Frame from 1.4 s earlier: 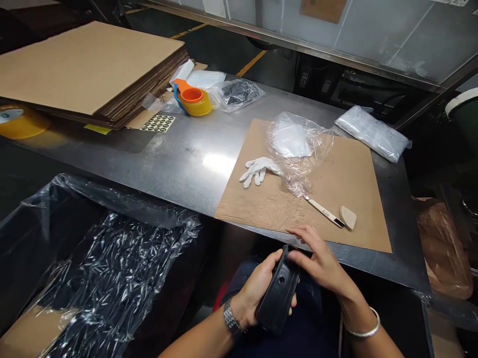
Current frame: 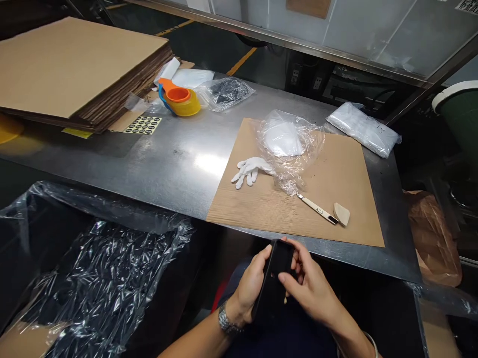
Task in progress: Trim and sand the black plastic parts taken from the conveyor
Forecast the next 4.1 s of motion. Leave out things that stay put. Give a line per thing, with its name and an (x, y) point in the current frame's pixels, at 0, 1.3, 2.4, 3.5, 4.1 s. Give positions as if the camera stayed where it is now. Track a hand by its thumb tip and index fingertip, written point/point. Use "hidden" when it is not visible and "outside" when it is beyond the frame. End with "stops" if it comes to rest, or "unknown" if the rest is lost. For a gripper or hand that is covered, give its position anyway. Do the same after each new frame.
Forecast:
black plastic housing: (274, 283) (281, 211) (280, 215) (280, 215) (291, 228)
small clear plastic bag: hidden (282, 138) (291, 147) (287, 181) (278, 193)
left hand: (273, 245)/(295, 256) (276, 198)/(271, 186) (294, 149)/(299, 154) (281, 183)/(282, 190) (266, 195)/(273, 192)
right hand: (284, 274)/(286, 240) (282, 146)/(283, 143) (300, 150)/(299, 152) (298, 178)/(301, 184) (303, 233)/(301, 241)

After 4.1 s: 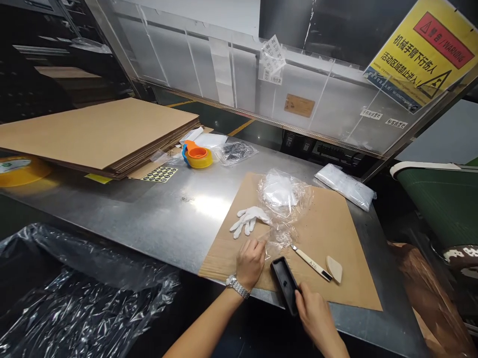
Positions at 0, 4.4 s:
left hand: (263, 247)/(268, 243) (313, 294)/(312, 283)
right hand: (297, 292)/(296, 302) (332, 264)/(329, 259)

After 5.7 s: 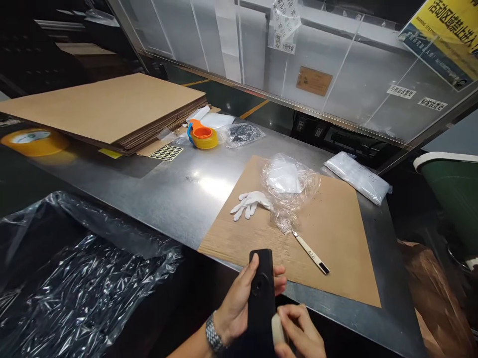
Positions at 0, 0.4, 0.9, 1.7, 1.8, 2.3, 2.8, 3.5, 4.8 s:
black plastic housing: (261, 296) (272, 314) (258, 336) (265, 297) (265, 298) (263, 304) (277, 305) (272, 328) (241, 272)
beige wedge-shaped sanding block: (278, 329) (273, 299) (267, 302) (263, 347) (262, 344) (333, 258) stops
cream-handled utility knife: (311, 253) (311, 253) (311, 253) (311, 253) (311, 253) (311, 253) (311, 253) (311, 253) (280, 342)
left hand: (261, 253)/(278, 270) (268, 275)/(282, 264) (266, 269)/(282, 266) (266, 262)/(276, 264) (266, 262)/(276, 268) (262, 329)/(281, 269) (281, 327)/(280, 274) outside/(278, 285) (231, 254)/(252, 263)
right hand: (279, 352)/(278, 313) (283, 307)/(277, 281) (274, 308)/(269, 286) (273, 351)/(266, 325) outside/(260, 338) (332, 252)/(334, 247) (284, 315)/(287, 289) (284, 326)/(288, 320) (271, 316)/(267, 340)

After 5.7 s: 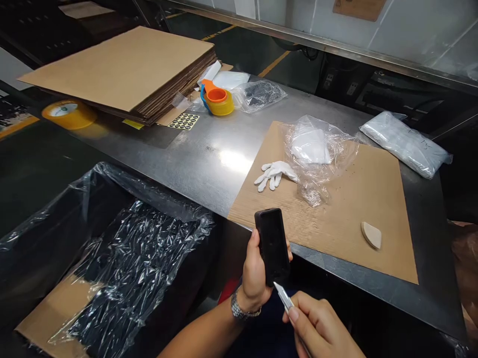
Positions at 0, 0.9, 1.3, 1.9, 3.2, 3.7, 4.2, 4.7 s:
black plastic housing: (273, 247) (272, 248) (271, 247) (262, 245) (251, 253) (265, 248) (269, 251) (271, 251)
cream-handled utility knife: (294, 316) (295, 317) (293, 319) (292, 308) (285, 307) (305, 289) (304, 300) (305, 300)
left hand: (257, 227)/(286, 237) (255, 233)/(285, 239) (254, 234)/(283, 234) (242, 235)/(271, 234) (225, 258)/(255, 236) (251, 232)/(276, 237) (255, 231)/(281, 240) (256, 232)/(283, 242)
right hand: (285, 305)/(283, 331) (283, 306)/(284, 333) (281, 308)/(282, 333) (294, 311)/(286, 297) (301, 312)/(287, 292) (309, 299)/(302, 271) (308, 309)/(301, 281) (310, 309)/(303, 283)

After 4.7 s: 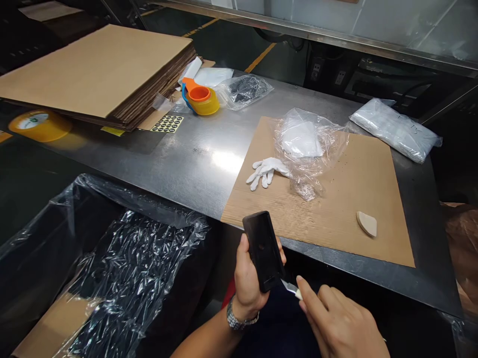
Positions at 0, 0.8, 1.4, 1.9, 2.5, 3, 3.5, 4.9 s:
black plastic housing: (264, 251) (270, 251) (273, 252) (275, 247) (288, 262) (295, 271) (298, 297) (297, 285)
cream-handled utility knife: (301, 296) (309, 294) (305, 292) (321, 307) (341, 213) stops
left hand: (247, 232)/(276, 239) (259, 230)/(283, 243) (262, 231)/(287, 245) (265, 225)/(289, 240) (285, 239)/(299, 254) (293, 252)/(308, 265) (292, 260)/(316, 293) (291, 256)/(311, 276)
right hand: (308, 304)/(299, 279) (318, 298)/(309, 287) (312, 297)/(308, 295) (311, 272)/(302, 296) (302, 263)/(293, 249) (284, 297)/(280, 293) (308, 252)/(300, 249) (309, 272)/(304, 263)

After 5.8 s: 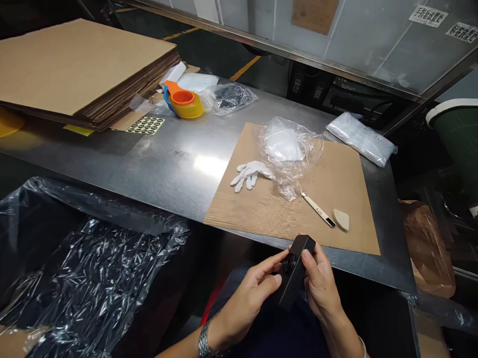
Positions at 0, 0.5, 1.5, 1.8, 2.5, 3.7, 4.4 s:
left hand: (284, 276)/(290, 254) (283, 290)/(298, 263) (285, 297)/(297, 269) (286, 290)/(297, 270) (288, 293)/(298, 273) (289, 285)/(296, 272) (284, 302)/(298, 269)
right hand: (303, 249)/(301, 237) (301, 251)/(303, 245) (299, 254)/(303, 247) (299, 255)/(303, 248) (297, 260)/(307, 247) (298, 258)/(303, 249) (299, 255)/(301, 252)

